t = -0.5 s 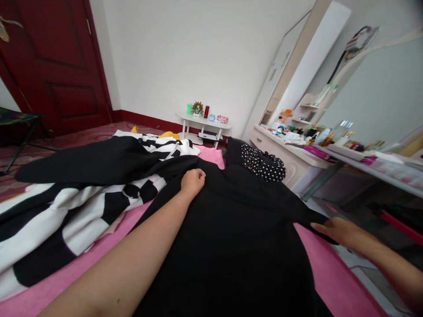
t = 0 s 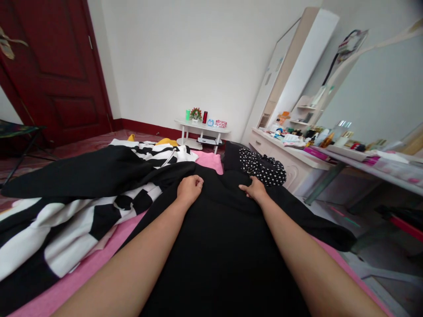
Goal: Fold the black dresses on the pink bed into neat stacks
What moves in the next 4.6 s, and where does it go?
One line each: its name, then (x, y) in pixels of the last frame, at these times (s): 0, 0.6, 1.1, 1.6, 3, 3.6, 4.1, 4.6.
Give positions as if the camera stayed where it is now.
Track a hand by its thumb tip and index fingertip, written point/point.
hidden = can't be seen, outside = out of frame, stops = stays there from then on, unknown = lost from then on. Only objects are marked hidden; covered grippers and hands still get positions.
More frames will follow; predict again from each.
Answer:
black dress with orange lining: (223, 233) (221, 235) (220, 233) (217, 237) (213, 266) (193, 279) (196, 267) (209, 316)
left hand: (200, 183)/(203, 183) (216, 185)/(207, 175) (211, 171)/(207, 167) (221, 182)/(217, 170) (209, 208)/(208, 194) (156, 221)/(164, 216) (97, 178)/(100, 178) (196, 81)/(202, 90)
right hand: (241, 185)/(248, 178) (249, 183)/(252, 178) (235, 186)/(235, 179) (235, 184)/(240, 178) (235, 209)/(243, 201) (220, 208)/(224, 197) (221, 209)/(225, 198) (163, 259)/(166, 250)

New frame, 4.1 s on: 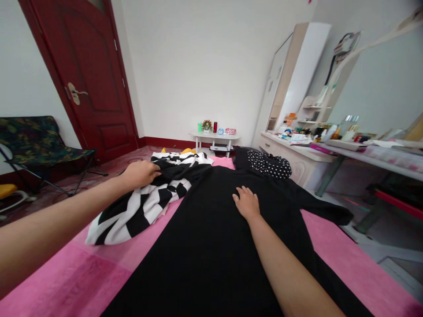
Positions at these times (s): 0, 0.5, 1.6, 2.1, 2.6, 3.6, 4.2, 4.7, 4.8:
black dress with orange lining: (221, 229) (232, 238) (227, 233) (251, 233) (252, 234) (256, 220) (251, 214) (249, 226) (247, 229)
left hand: (160, 174)/(159, 175) (212, 113)/(216, 117) (178, 257)/(176, 251) (241, 281)/(240, 273) (246, 219)/(246, 225) (234, 197)/(231, 186) (234, 197)/(232, 186) (233, 196)/(228, 186) (229, 194)/(228, 186)
right hand: (236, 195)/(238, 188) (203, 213)/(203, 213) (230, 175)/(230, 170) (249, 173)/(253, 167) unknown

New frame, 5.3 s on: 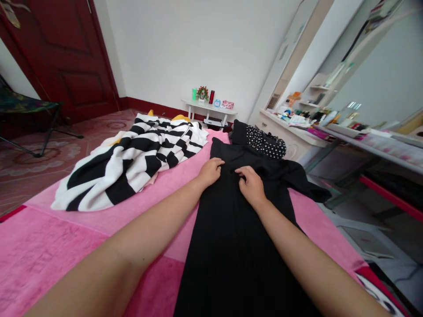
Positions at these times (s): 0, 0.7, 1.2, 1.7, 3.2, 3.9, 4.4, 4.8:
black dress with orange lining: (238, 216) (247, 219) (249, 216) (241, 211) (244, 214) (244, 212) (245, 212) (249, 197)
left hand: (219, 167)/(226, 163) (233, 227)/(243, 224) (245, 228)/(248, 229) (237, 183)/(235, 170) (216, 157)/(216, 154) (216, 157)/(219, 156) (219, 162)/(219, 157) (221, 163)/(222, 154)
right hand: (244, 179)/(236, 171) (244, 179)/(239, 160) (243, 178)/(237, 168) (260, 166)/(256, 159) (279, 221)/(256, 215) (268, 232)/(257, 237) (246, 179)/(242, 173) (226, 177)/(222, 169)

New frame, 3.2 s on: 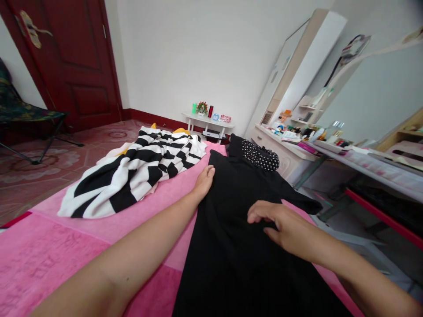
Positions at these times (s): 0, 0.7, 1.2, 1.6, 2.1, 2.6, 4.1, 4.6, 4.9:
black dress with orange lining: (239, 225) (239, 222) (241, 223) (244, 208) (244, 208) (244, 208) (242, 224) (241, 230) (244, 228)
left hand: (213, 169)/(214, 166) (213, 168)/(216, 168) (216, 173)/(216, 168) (218, 174)/(219, 166) (224, 162)/(220, 156) (222, 169)/(216, 161) (238, 196)/(248, 193) (236, 191)/(245, 182) (233, 187)/(233, 171)
right hand: (270, 228)/(248, 223) (258, 237)/(248, 242) (240, 190)/(236, 184) (223, 188)/(219, 180) (222, 188)/(219, 180) (222, 188)/(218, 181) (265, 162)/(260, 148) (291, 223)/(286, 216) (301, 260)/(310, 261)

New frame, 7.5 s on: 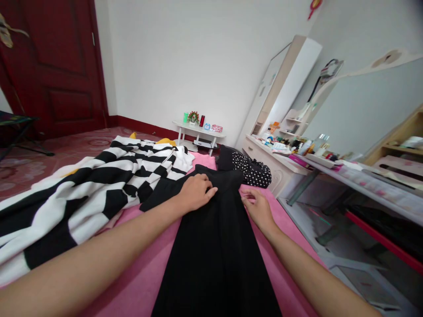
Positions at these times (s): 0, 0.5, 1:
left hand: (216, 189)/(211, 188) (201, 187)/(197, 184) (200, 173)/(198, 169)
right hand: (244, 197)/(241, 192) (224, 185)/(226, 179) (227, 184)/(232, 173)

